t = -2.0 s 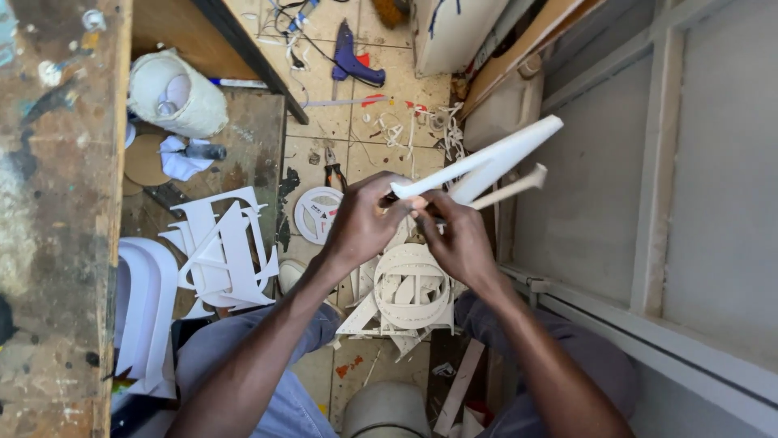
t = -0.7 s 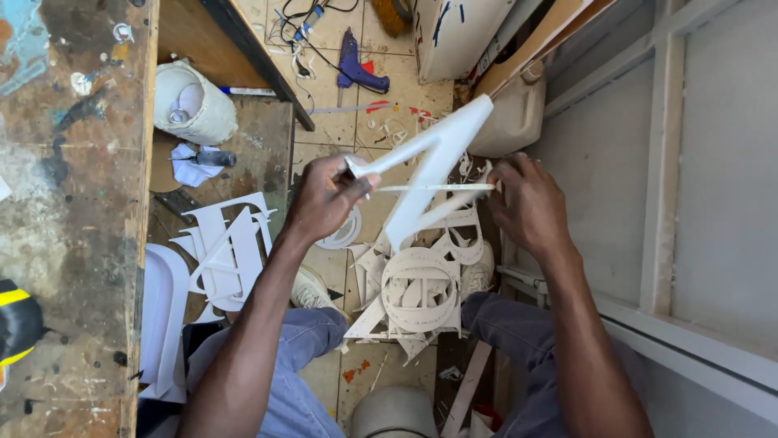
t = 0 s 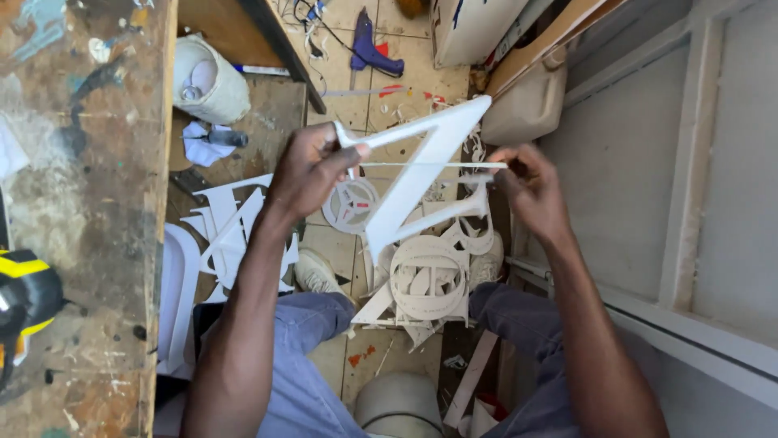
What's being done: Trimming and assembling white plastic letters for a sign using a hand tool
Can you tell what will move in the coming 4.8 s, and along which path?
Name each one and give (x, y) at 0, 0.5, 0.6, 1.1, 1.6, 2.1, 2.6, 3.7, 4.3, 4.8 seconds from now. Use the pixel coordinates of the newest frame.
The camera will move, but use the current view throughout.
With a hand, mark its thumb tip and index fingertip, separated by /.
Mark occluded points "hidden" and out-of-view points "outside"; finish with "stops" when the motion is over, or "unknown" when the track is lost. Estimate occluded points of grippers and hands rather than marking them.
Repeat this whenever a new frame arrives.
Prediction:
white plastic letter N: (419, 174) (345, 199) (325, 194) (328, 154) (424, 102) (499, 135) (499, 138) (508, 144) (509, 172) (456, 231)
white LED strip: (432, 164) (425, 182) (409, 175) (518, 123) (385, 136) (425, 170) (432, 171) (432, 169) (444, 179) (456, 189)
red and white LED strip reel: (351, 206) (351, 206) (351, 206) (430, 140) (434, 136) stops
left hand: (361, 150)/(354, 167) (304, 149)/(290, 172) (304, 151)/(286, 173) (299, 118)/(279, 146) (352, 113)/(361, 113) (425, 140)/(435, 149) (430, 141)/(441, 151) (431, 146)/(433, 139) (444, 161)/(444, 153) (453, 180)/(458, 173)
right hand: (500, 172)/(493, 158) (439, 202)/(446, 194) (445, 201)/(443, 200) outside (447, 200)/(434, 183) (436, 185)/(431, 176) (441, 183)/(440, 167) (444, 186)/(439, 176) (447, 183)/(443, 167) (452, 194)/(456, 169)

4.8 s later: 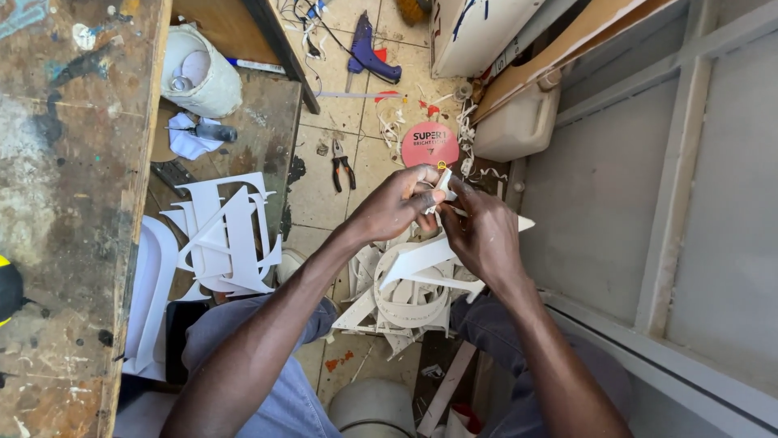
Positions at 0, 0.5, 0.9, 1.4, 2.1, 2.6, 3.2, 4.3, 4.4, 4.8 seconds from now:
white plastic letter N: (444, 246) (435, 218) (437, 216) (439, 214) (443, 214) (443, 214) (446, 213) (448, 212) (450, 222) (448, 235)
white LED strip: (447, 204) (461, 194) (468, 190) (465, 191) (473, 197) (482, 198) (489, 202) (470, 178) stops
left hand: (445, 195)/(450, 187) (447, 197)/(454, 178) (445, 194)/(458, 181) (437, 193)/(455, 178) (447, 192)/(461, 171) (448, 191)/(462, 172) (444, 192)/(458, 175) (442, 192)/(455, 181) stops
right hand: (443, 209)/(449, 185) (451, 198)/(460, 195) (459, 192)/(471, 205) (455, 196)/(463, 189) (457, 188)/(458, 190) (459, 185)/(469, 185) (461, 187)/(474, 191) (454, 191)/(460, 195) stops

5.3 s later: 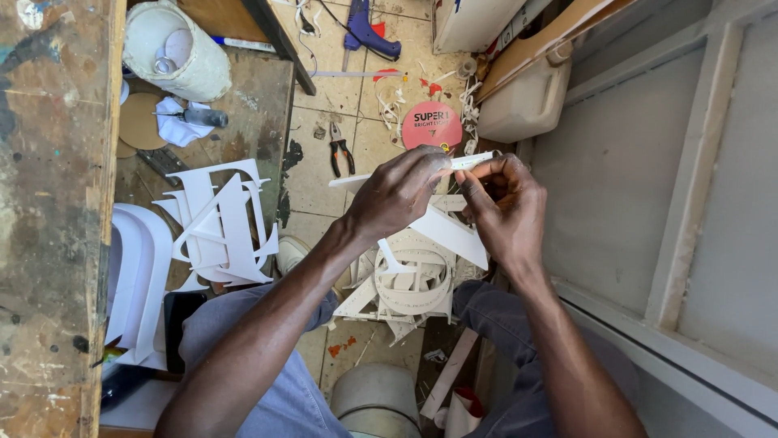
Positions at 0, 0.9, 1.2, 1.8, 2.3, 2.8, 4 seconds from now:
white plastic letter N: (444, 229) (438, 237) (438, 241) (444, 221) (436, 217) (428, 222) (419, 214)
white LED strip: (469, 163) (484, 187) (488, 187) (472, 181) (454, 169) (448, 164) (439, 171)
left hand: (442, 172)/(452, 165) (447, 170)/(456, 165) (455, 171)/(459, 167) (444, 179)/(450, 169) (435, 157)/(440, 163) (435, 153)/(440, 166) (422, 149)/(422, 155)
right hand: (459, 173)/(468, 178) (465, 170)/(478, 177) (469, 170)/(480, 180) (452, 179)/(456, 171) (462, 171)/(457, 171) (466, 175)/(448, 171) (443, 187)/(439, 160)

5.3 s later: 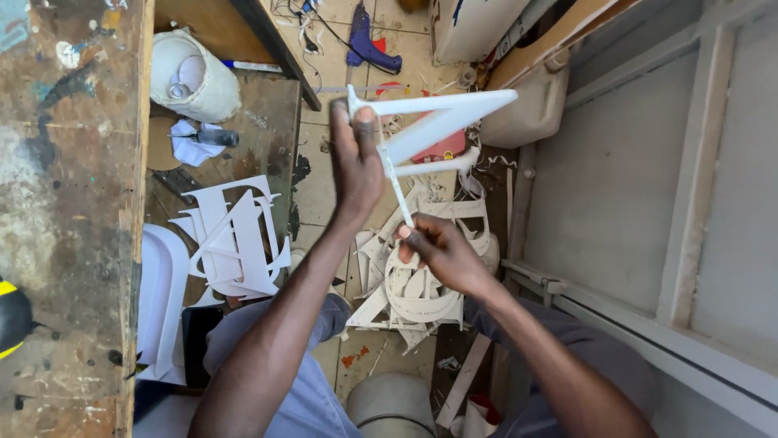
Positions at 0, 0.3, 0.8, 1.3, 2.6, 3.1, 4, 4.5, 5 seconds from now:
white plastic letter N: (432, 129) (385, 148) (390, 163) (424, 175) (428, 190) (429, 190) (431, 191) (440, 180) (457, 199)
white LED strip: (396, 189) (414, 141) (439, 146) (430, 154) (448, 148) (449, 148) (449, 150) (448, 161) (458, 184)
left hand: (361, 112)/(365, 99) (322, 90)/(331, 107) (343, 104)/(352, 108) (388, 130)/(395, 131) (395, 121)/(401, 126) (397, 123)/(403, 128) (396, 128)/(404, 131) (423, 144)/(411, 117) (438, 201)/(446, 188)
right hand: (406, 233)/(398, 245) (497, 184)/(488, 198) (528, 172)/(527, 187) (492, 170)/(490, 171) (497, 173)/(493, 161) (500, 169)/(493, 162) (498, 176)/(493, 169) (500, 174)/(499, 166) (481, 183)/(484, 178)

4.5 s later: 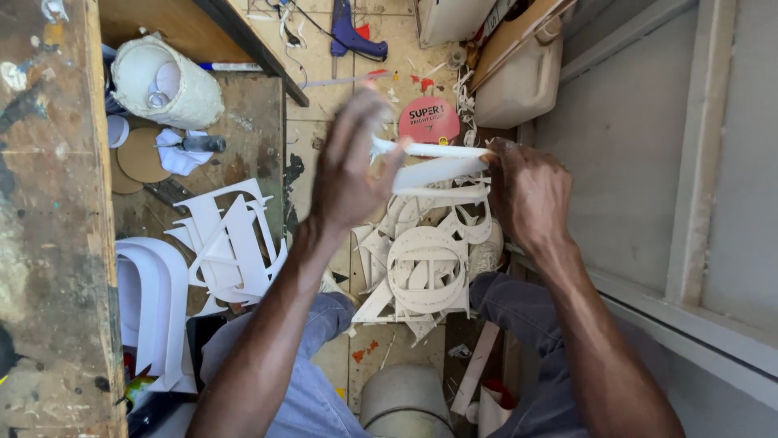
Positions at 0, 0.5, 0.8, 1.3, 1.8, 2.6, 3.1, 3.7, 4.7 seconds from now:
white plastic letter N: (432, 170) (450, 189) (447, 229) (492, 252) (525, 251) (461, 227) (448, 218) (444, 215) (425, 205)
white LED strip: (438, 150) (451, 173) (449, 183) (445, 219) (474, 213) (446, 168) (436, 155) (431, 152) (417, 158)
left hand: (406, 136)/(391, 108) (431, 192)/(438, 178) (437, 201)/(440, 211) (459, 209)/(473, 217) (464, 262)/(483, 223) (442, 181)/(453, 179) (431, 166)/(440, 169) (422, 162)/(432, 169) (419, 150)/(418, 160)
right hand: (492, 159)/(491, 151) (474, 170)/(477, 164) (474, 172)/(470, 165) (484, 174)/(486, 139) (496, 167)/(497, 134) (477, 165)/(466, 140) (462, 175)/(454, 171) (454, 186)/(436, 169) (430, 203)/(423, 184)

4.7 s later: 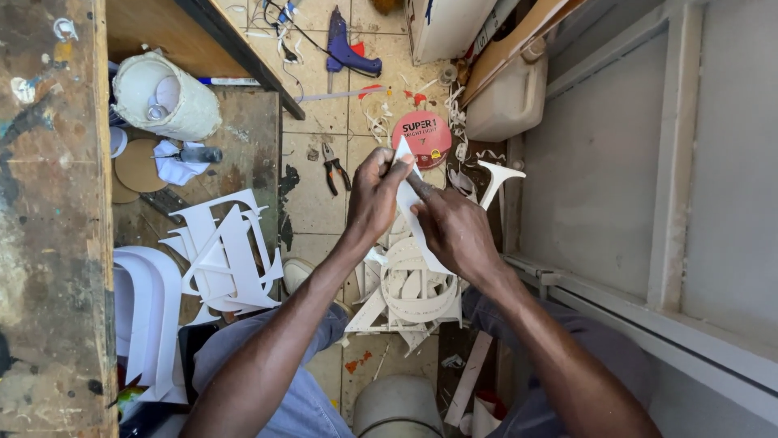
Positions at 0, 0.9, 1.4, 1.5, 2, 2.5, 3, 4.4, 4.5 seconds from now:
white plastic letter N: (415, 213) (363, 203) (306, 127) (302, 124) (401, 163) (415, 176) (406, 186) (392, 167) (397, 168)
white LED strip: (407, 168) (428, 172) (366, 192) (357, 184) (399, 160) (411, 168) (402, 175) (386, 160) (392, 160)
left hand: (409, 160)/(408, 170) (370, 158)/(364, 151) (243, 86)/(247, 85) (238, 81)/(242, 81) (381, 127)/(385, 140) (401, 143)/(403, 163) (395, 137)/(396, 162) (366, 130)/(371, 142) (382, 132)/(386, 139)
right hand: (419, 212)/(413, 193) (465, 195)/(463, 184) (458, 255)/(455, 262) (474, 266)/(469, 269) (409, 192)/(419, 176) (421, 187)/(425, 186) (419, 191)/(410, 186) (409, 204)/(395, 181) (411, 203)/(397, 179)

